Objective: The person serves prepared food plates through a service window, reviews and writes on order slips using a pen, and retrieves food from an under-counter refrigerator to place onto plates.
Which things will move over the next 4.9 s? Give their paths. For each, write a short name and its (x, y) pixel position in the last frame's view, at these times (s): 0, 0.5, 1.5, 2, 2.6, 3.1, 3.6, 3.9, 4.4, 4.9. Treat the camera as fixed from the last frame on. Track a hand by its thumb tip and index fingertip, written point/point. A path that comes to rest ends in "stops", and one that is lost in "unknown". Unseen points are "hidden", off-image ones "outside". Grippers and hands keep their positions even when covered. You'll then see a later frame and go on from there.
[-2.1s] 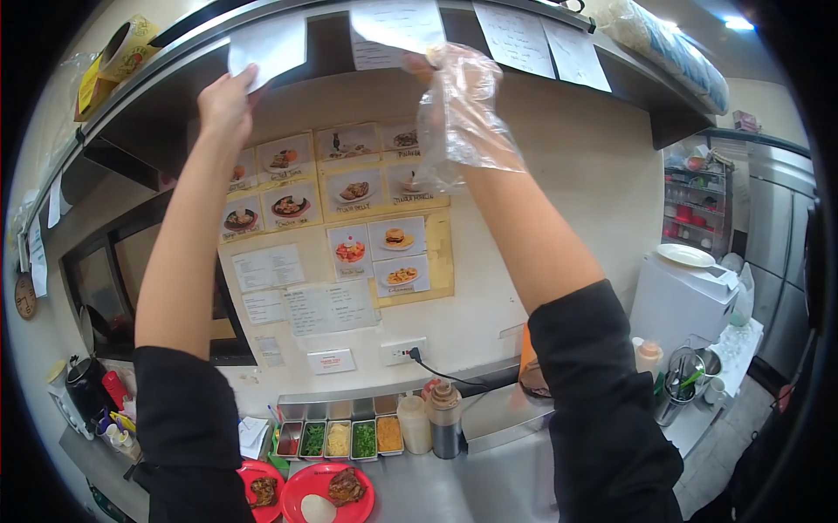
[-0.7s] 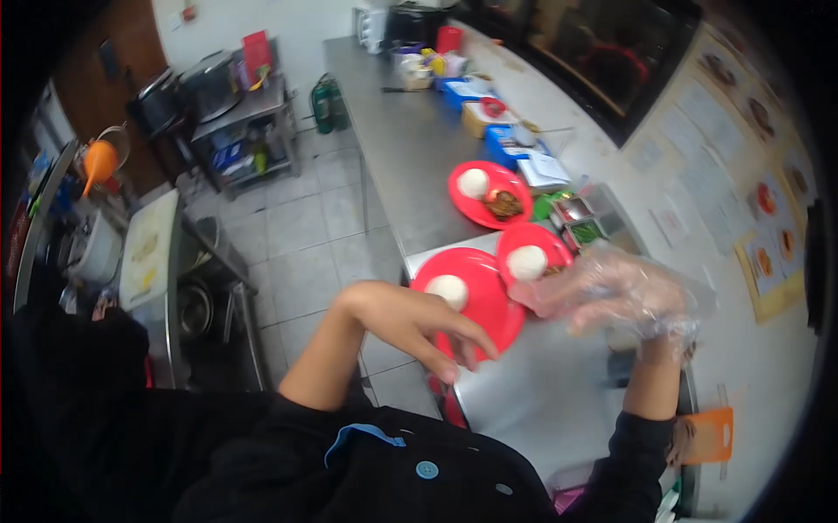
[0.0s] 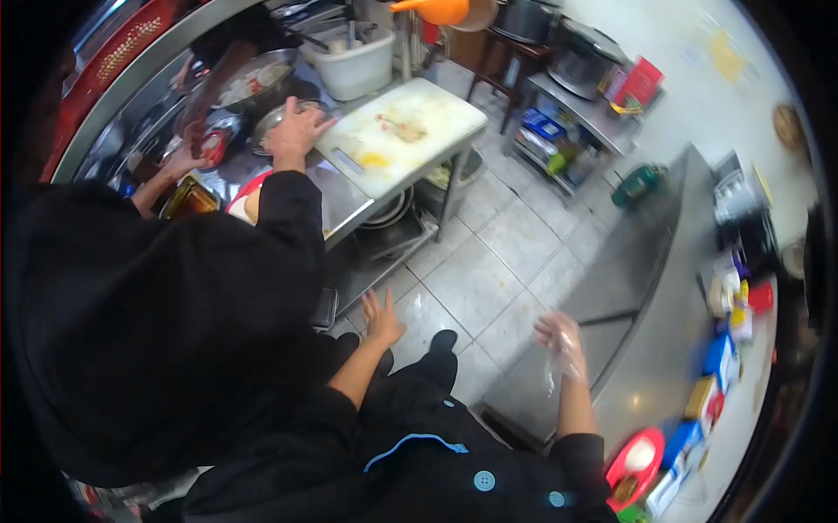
stainless steel refrigerator door: (618, 255) (618, 255) (632, 213) (635, 222) (635, 222) (635, 222) (635, 222) (635, 222) (635, 222) (626, 222)
golden block of fried tofu: hidden hidden hidden hidden hidden hidden (602, 348) (616, 316) (632, 271) (648, 226)
left hand: (405, 323)/(389, 283) (496, 253)/(493, 240) (648, 195)/(650, 188) (618, 281)/(620, 283) (595, 325)/(594, 326) (602, 318)/(604, 321) (592, 350)/(597, 356) (613, 313)/(616, 314) (631, 269)/(633, 273) (633, 188)/(641, 198)
right hand: (553, 315)/(551, 310) (628, 292)/(627, 302) (596, 302)/(594, 303) (593, 322)/(593, 321) (601, 326)/(606, 327) (605, 320)/(607, 327) (619, 333)/(619, 338) (617, 325)/(622, 333) (617, 295)/(617, 291) (650, 232)/(653, 244)

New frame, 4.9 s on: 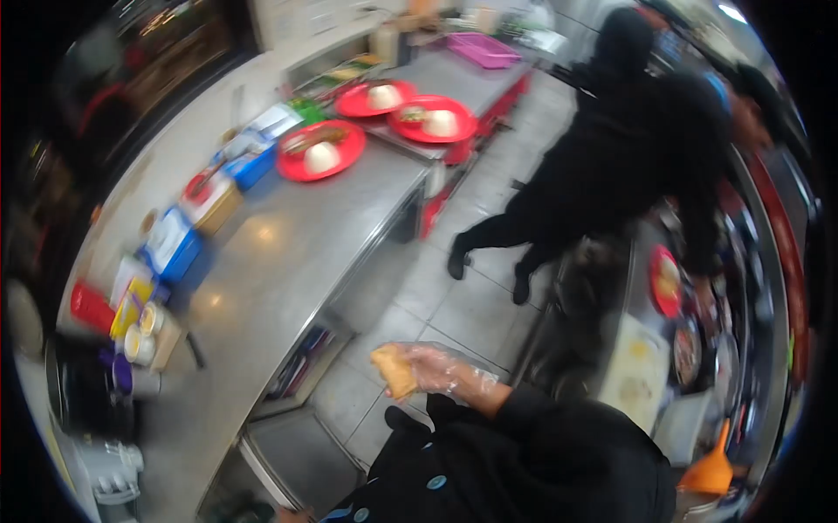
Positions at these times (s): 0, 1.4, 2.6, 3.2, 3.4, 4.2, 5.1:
golden block of fried tofu: (394, 370) (691, 371) (694, 337) (692, 311) (691, 311) (694, 307) (677, 371)
shallow oval metal dish: hidden hidden (761, 163) (766, 146) (768, 134) (677, 173) (709, 295)
left hand: (309, 496)/(287, 488) (649, 331)/(641, 332) (753, 147)/(761, 147) (764, 128)/(765, 126) (761, 120)/(758, 118) (664, 146)/(664, 147) (700, 281)/(703, 283)
right hand: (401, 353)/(377, 351) (702, 376)/(695, 359) (697, 339)/(688, 333) (697, 308)/(687, 304) (695, 307)/(686, 303) (703, 301)/(693, 304) (675, 368)/(685, 376)

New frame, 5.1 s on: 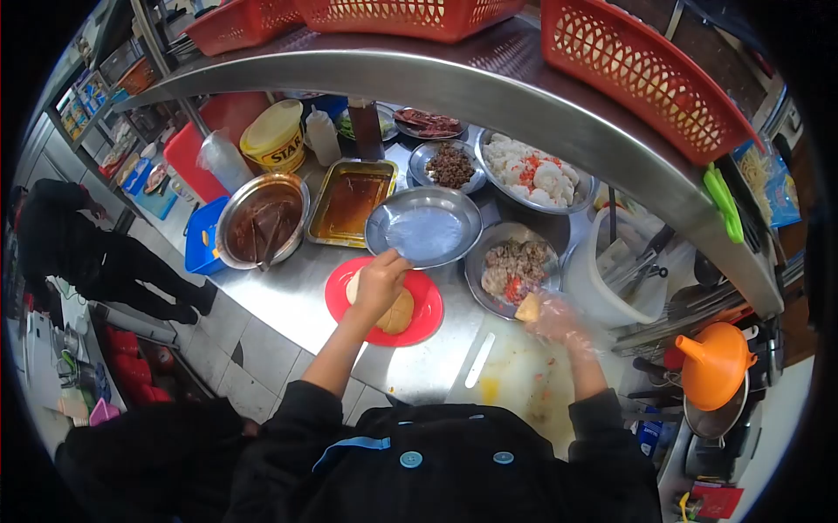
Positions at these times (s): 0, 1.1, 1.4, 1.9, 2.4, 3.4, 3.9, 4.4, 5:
golden block of fried tofu: (529, 309) (421, 234) stops
left hand: (402, 268)/(409, 265) (302, 416)/(289, 401) (280, 450)/(268, 442) (259, 504)/(258, 506) (313, 501)/(319, 498) (384, 498)/(388, 495) outside outside outside
right hand: (527, 323)/(538, 288) (346, 379)/(337, 357) (284, 429)/(271, 419) (180, 476)/(174, 475) outside outside outside outside outside

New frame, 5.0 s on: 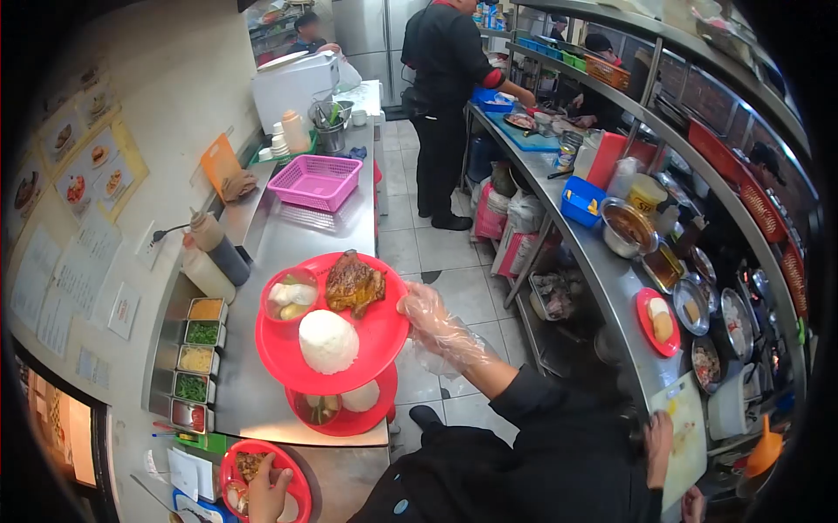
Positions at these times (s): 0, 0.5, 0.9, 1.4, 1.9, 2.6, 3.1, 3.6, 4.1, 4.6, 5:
red plate with chicken, rice and soup bowl: (333, 323) (330, 347) (328, 347) (330, 346) (324, 349) (325, 345) (324, 349) (324, 349) (171, 445) (91, 481) hidden
left hand: (287, 471)/(270, 452) (288, 495)/(268, 478) (292, 494)/(271, 476) (291, 489)/(271, 471) (299, 495)/(281, 479) (316, 502)/(298, 487) (314, 501)/(294, 484) (308, 508)/(277, 486) unknown
right hand: (398, 302)/(390, 287) (404, 320)/(392, 301) (401, 316)/(388, 297) (401, 321)/(388, 302) (392, 318)/(380, 299) (386, 304)/(372, 295) (385, 311)/(371, 302) (387, 304)/(374, 298) (209, 382)/(195, 369) (87, 424)/(92, 430) (73, 444)/(70, 439)

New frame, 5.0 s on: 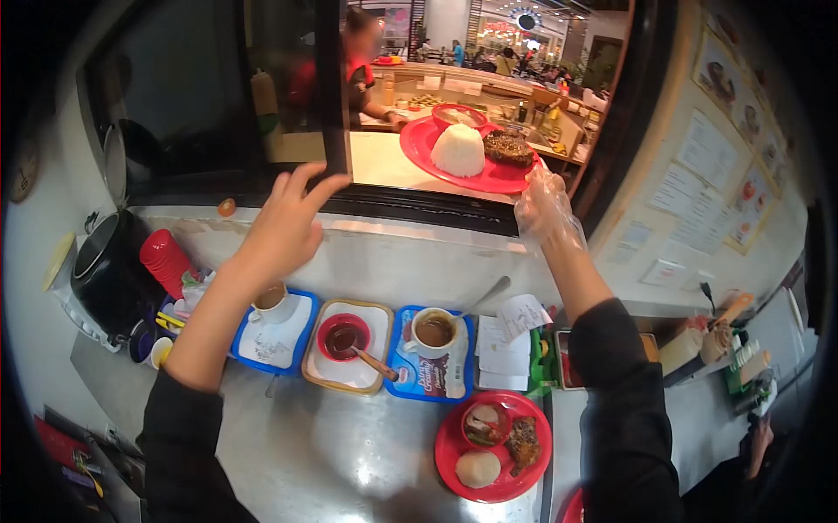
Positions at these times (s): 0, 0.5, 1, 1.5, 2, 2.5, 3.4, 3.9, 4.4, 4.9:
red plate with chicken, rice and soup bowl: (470, 154) (434, 154) (438, 166) (438, 166) (438, 166) (438, 166) (433, 165) (431, 164) (415, 160) (404, 158)
red plate with chicken, rice and soup bowl: (492, 446) (492, 446) (492, 446) (491, 445) (482, 464) (565, 479) (465, 145) (497, 127) (508, 156) (508, 169)
left hand: (312, 225)/(343, 180) (227, 433)/(223, 395) (370, 477)/(377, 452) (444, 429)/(448, 413) (421, 453)/(429, 441) (472, 502)/(479, 479) (373, 322)/(374, 310) (463, 189)/(450, 177) (446, 182)/(435, 168) (432, 176)/(419, 167)
right hand: (524, 177)/(528, 172) (473, 160)/(477, 164) (541, 206)/(540, 196) (527, 491)/(528, 483) (533, 501)/(532, 497) (645, 492)/(641, 491) (566, 177)/(569, 180) (547, 156)/(547, 151) (534, 188)/(546, 179) (534, 194)/(540, 194)

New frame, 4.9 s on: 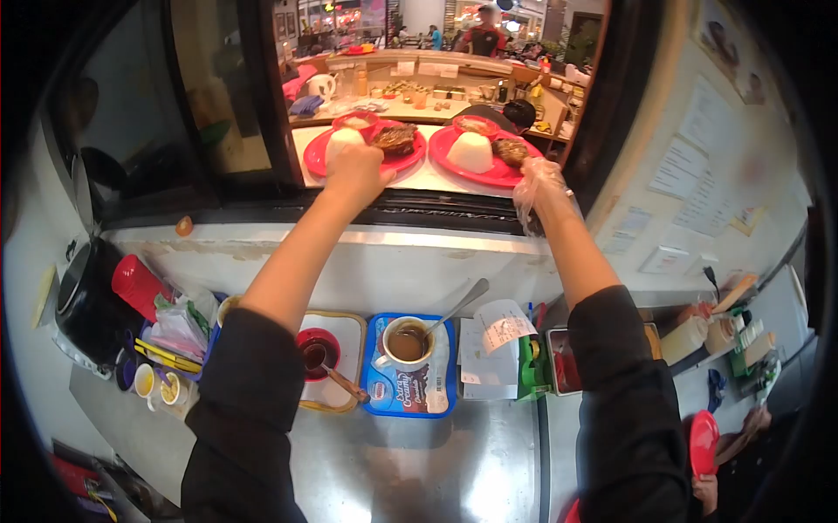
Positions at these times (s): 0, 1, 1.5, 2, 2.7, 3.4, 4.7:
red plate with chicken, rice and soup bowl: (484, 153) (506, 171) (506, 171) (506, 171) (506, 171) (506, 171) hidden
white paper order slip: hidden hidden hidden outside (491, 468) (458, 496) (462, 467)
blue ballpoint pen: (529, 319) (529, 319) (529, 319) (529, 319) (529, 319) (552, 311) (498, 478)
left hand: (391, 170)/(376, 161) outside/(593, 505) outside (614, 452)/(603, 416) (418, 471)/(425, 441) (445, 462)/(444, 446) (445, 477)/(440, 443)

